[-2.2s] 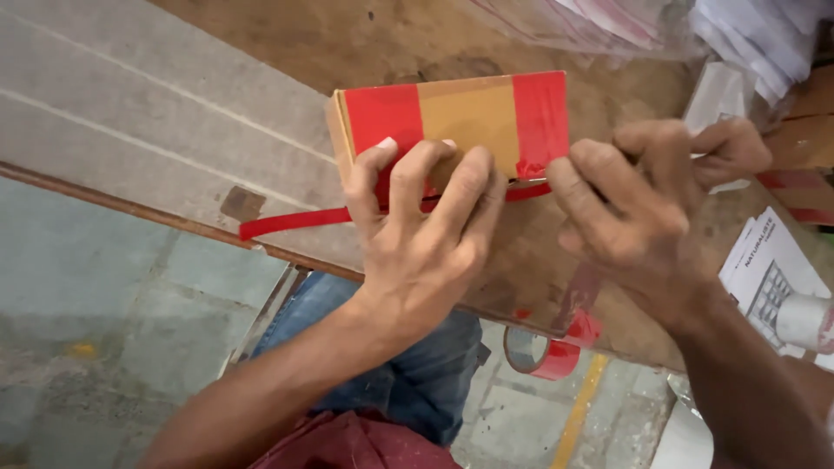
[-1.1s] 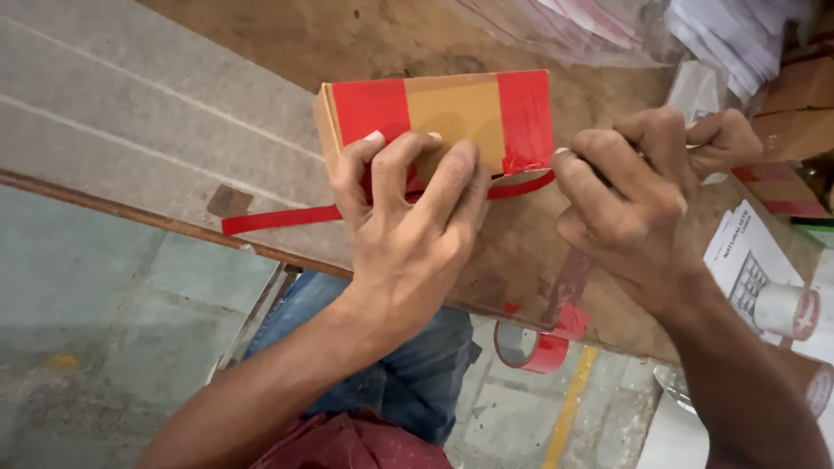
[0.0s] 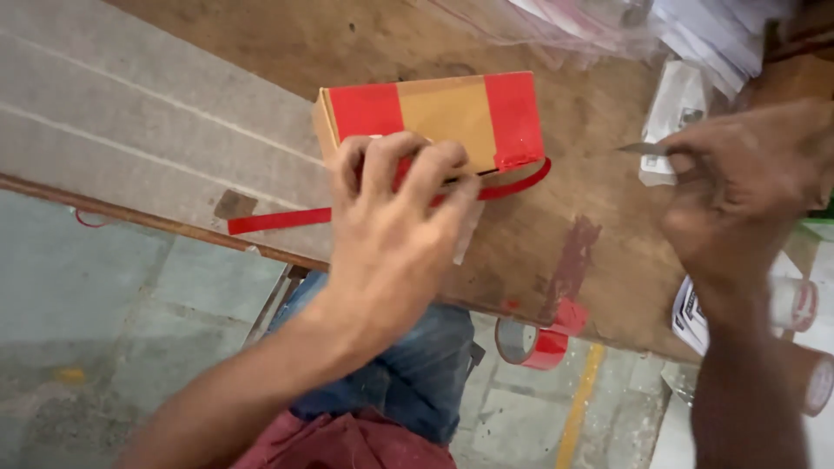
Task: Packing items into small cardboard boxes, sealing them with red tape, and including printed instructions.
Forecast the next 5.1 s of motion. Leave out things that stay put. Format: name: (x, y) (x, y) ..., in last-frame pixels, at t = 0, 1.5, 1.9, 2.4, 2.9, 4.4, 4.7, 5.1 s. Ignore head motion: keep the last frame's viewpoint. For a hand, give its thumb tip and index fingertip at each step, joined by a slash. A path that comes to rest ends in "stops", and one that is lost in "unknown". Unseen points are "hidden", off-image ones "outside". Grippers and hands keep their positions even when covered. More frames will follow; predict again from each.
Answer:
small cardboard box with red tape bands: (430, 130) (441, 151) (453, 155) (468, 159) (452, 154) (462, 137) (484, 153) (373, 109)
flat metal cutter blade: (648, 149) (601, 230) stops
left hand: (451, 203)/(457, 172) (378, 220)/(440, 72) (369, 214)/(433, 74) (387, 219)/(426, 89) (383, 218)/(421, 84) (425, 203)/(384, 72) (430, 235)/(413, 109) (394, 322)/(389, 310)
right hand: (682, 162)/(669, 146) (567, 169)/(548, 104) (582, 165)/(552, 133) (551, 196)/(548, 121) (490, 198)/(474, 116) (548, 114)/outside (774, 175)/outside (742, 321)/(756, 312)

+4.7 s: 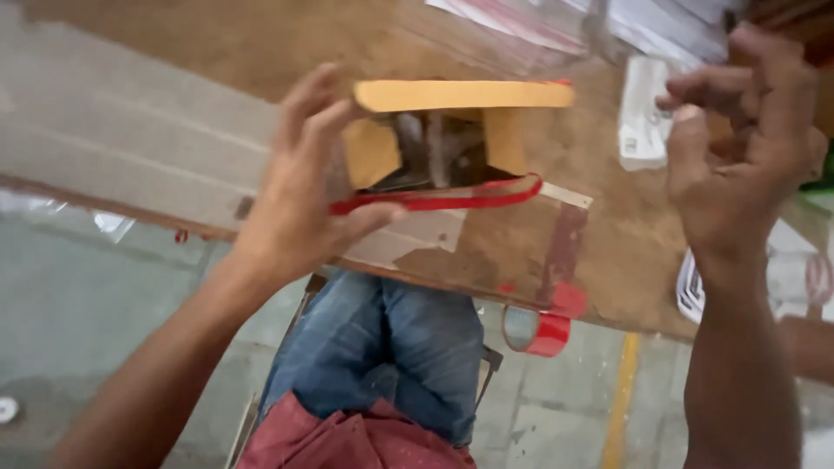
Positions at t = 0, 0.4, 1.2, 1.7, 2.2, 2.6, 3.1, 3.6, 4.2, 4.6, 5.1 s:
small cardboard box with red tape bands: (443, 146) (339, 119) stops
clear tape roll: (798, 278) (798, 278) (748, 272) (754, 273) (754, 273) (734, 244) (768, 241) stops
brown tape roll: (808, 345) (808, 345) (808, 345) (792, 363) (789, 318) (798, 317) stops
printed instruction sheet: (782, 254) (782, 254) (736, 280) (744, 286) (754, 282) (756, 268) (673, 246) (625, 233) (658, 247) stops
left hand: (402, 220)/(365, 108) (378, 300)/(367, 283) (634, 309)/(649, 291) (645, 281)/(656, 278) (663, 242)/(706, 247) (661, 230)/(700, 228) (584, 188)/(591, 185) (582, 208)/(569, 157) (584, 271)/(589, 198) (595, 282)/(607, 211) (583, 275)/(597, 213)
right hand: (694, 124)/(743, 70) (733, 282)/(746, 272) (705, 274)/(732, 282) (737, 347)/(816, 367) (723, 316)/(782, 312) (691, 261)/(716, 256) (685, 362)/(722, 334) (621, 318)/(627, 301) (557, 318)/(593, 260) (555, 282)/(574, 235) (557, 279)/(573, 240)

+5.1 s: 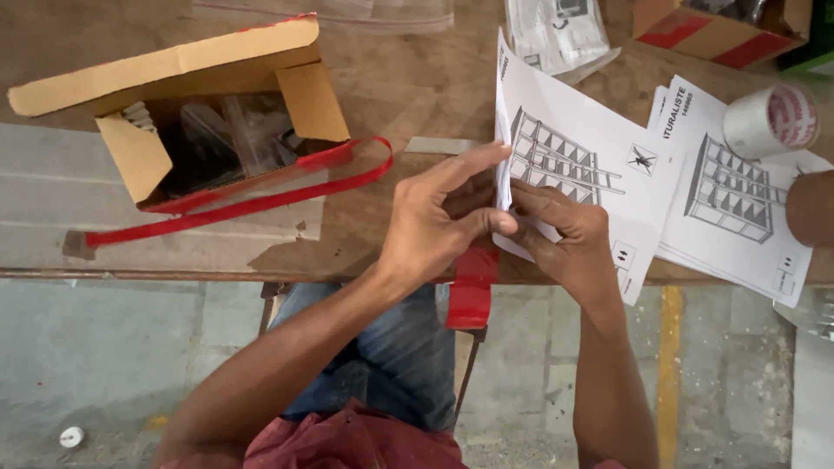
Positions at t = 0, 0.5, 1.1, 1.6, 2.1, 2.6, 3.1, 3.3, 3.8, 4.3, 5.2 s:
printed instruction sheet: (567, 163) (526, 162) (603, 127) (605, 150) (585, 130) (522, 152) (513, 151) (511, 152) (507, 155) (500, 152) (327, 290)
left hand: (510, 218)/(505, 147) (491, 191)/(487, 135) (507, 173)/(522, 135) (501, 183)/(508, 150) (495, 152)/(492, 129) (471, 136)/(495, 131) (472, 134)/(491, 130) (479, 142)/(488, 131) (479, 146)/(485, 147) (468, 145)/(470, 159) (410, 346)/(395, 339)
right hand: (501, 229)/(505, 183) (538, 209)/(533, 202) (693, 168)/(759, 110) (682, 173)/(695, 142) (669, 179)/(692, 154) (545, 218)/(505, 180) (530, 228)/(484, 194) (529, 229)/(482, 192) (516, 182)/(538, 110) (534, 188)/(542, 142) (489, 328)/(481, 309)

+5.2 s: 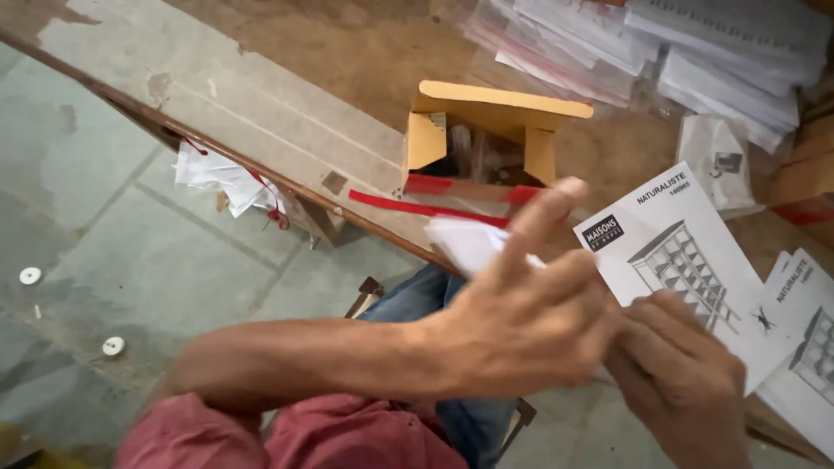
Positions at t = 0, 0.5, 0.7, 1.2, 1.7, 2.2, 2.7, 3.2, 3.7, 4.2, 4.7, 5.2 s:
small cardboard box with red tape bands: (482, 150) (482, 150) (482, 150) (482, 150) (482, 150) (482, 150) (482, 150) (482, 150) (482, 150) (482, 125) (497, 128) (485, 127)
printed instruction sheet: (495, 261) (488, 324) (522, 315) (535, 296) (512, 304) (512, 260) (504, 260) (499, 275) (478, 265) (538, 143) (470, 158) (473, 152)
left hand: (574, 319)/(564, 310) (463, 318)/(468, 306) (451, 270)/(461, 262) (458, 275)/(476, 267) (473, 230)/(500, 227) (464, 226)/(477, 185) (425, 218)/(452, 218) (456, 263)/(465, 208) (410, 272)/(441, 266) (451, 160)/(396, 79) (453, 147)/(412, 101) (433, 144)/(398, 101)
right hand: (609, 341)/(615, 321) (571, 328)/(581, 328) (607, 317)/(629, 261) (564, 300)/(560, 270) (596, 331)/(560, 314) (543, 264)/(577, 214) (539, 256)/(578, 209) (542, 266)/(554, 236) (540, 301)/(532, 276) (576, 152)/(574, 137) (499, 150)/(490, 134) (495, 193)/(491, 108)

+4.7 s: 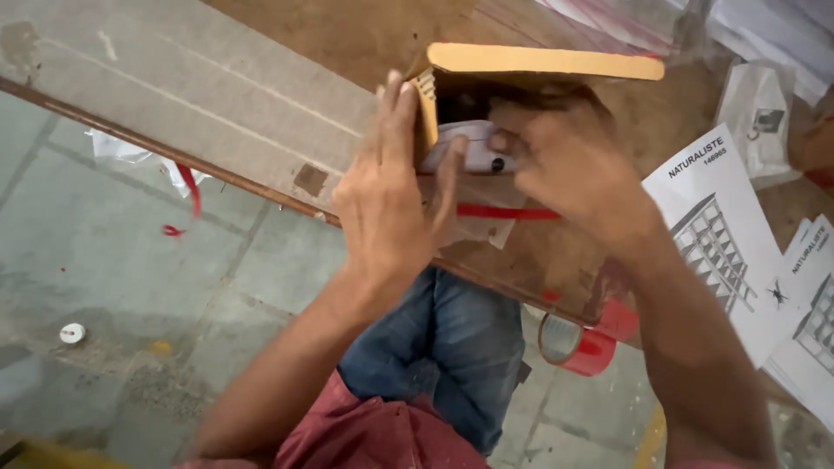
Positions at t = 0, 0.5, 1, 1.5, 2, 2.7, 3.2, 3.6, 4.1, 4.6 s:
small cardboard box with red tape bands: (508, 117) (489, 111) (469, 107) (480, 107) (476, 120) (480, 127) (472, 116) (468, 111) (499, 116) (485, 118)
red tape roll: (576, 345) (576, 345) (576, 345) (576, 345) (576, 345) (576, 345) (576, 345) (586, 350) (575, 362) (586, 378)
printed instruction sheet: (469, 147) (476, 145) (497, 135) (497, 135) hidden hidden hidden hidden hidden hidden
left hand: (452, 142)/(400, 84) (426, 135)/(381, 83) (435, 154)/(423, 102) (469, 169)/(443, 119) (433, 156)/(390, 145) (420, 193)/(447, 149) (415, 172)/(437, 141) (433, 174)/(441, 145) (482, 175)/(479, 148) (470, 181)/(495, 147)
right hand: (506, 140)/(495, 119) (501, 195)/(497, 84) (536, 148)/(590, 76) (675, 48)/(648, 20) (539, 146)/(539, 105) (537, 170)/(522, 128) (615, 194)/(634, 184) (617, 353)/(652, 346) (609, 343)/(647, 345) (614, 348)/(607, 355)

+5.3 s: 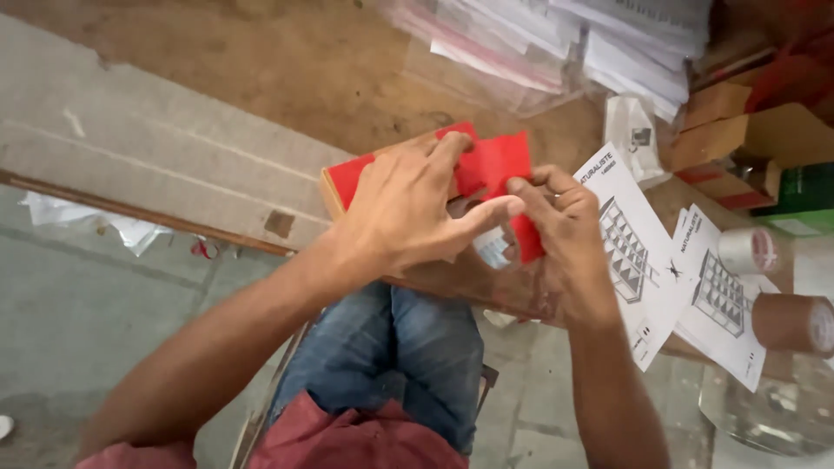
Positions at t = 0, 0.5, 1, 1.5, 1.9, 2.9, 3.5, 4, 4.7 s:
small cardboard box with red tape bands: (397, 176) (409, 187) (409, 187) (409, 187) (419, 194) (393, 163) (393, 148) (409, 161) (390, 141)
red tape roll: (506, 232) (524, 218) (501, 237) (491, 241) (494, 237) (472, 191) (470, 182) (477, 194) (456, 204)
left hand: (507, 205)/(457, 159) (498, 128)/(465, 140) (452, 106)/(447, 119) (432, 123)/(436, 63) (428, 221)/(466, 117) (423, 153)/(448, 130) (422, 168)/(457, 136) (423, 176)/(456, 146) (399, 174)/(446, 145)
right hand: (519, 183)/(513, 184) (526, 210)/(548, 165) (494, 205)/(489, 208) (479, 210)/(477, 211) (488, 209)/(484, 208) (460, 149)/(466, 155) (539, 174)/(542, 163) (478, 123)/(474, 123) (601, 255)/(620, 236)

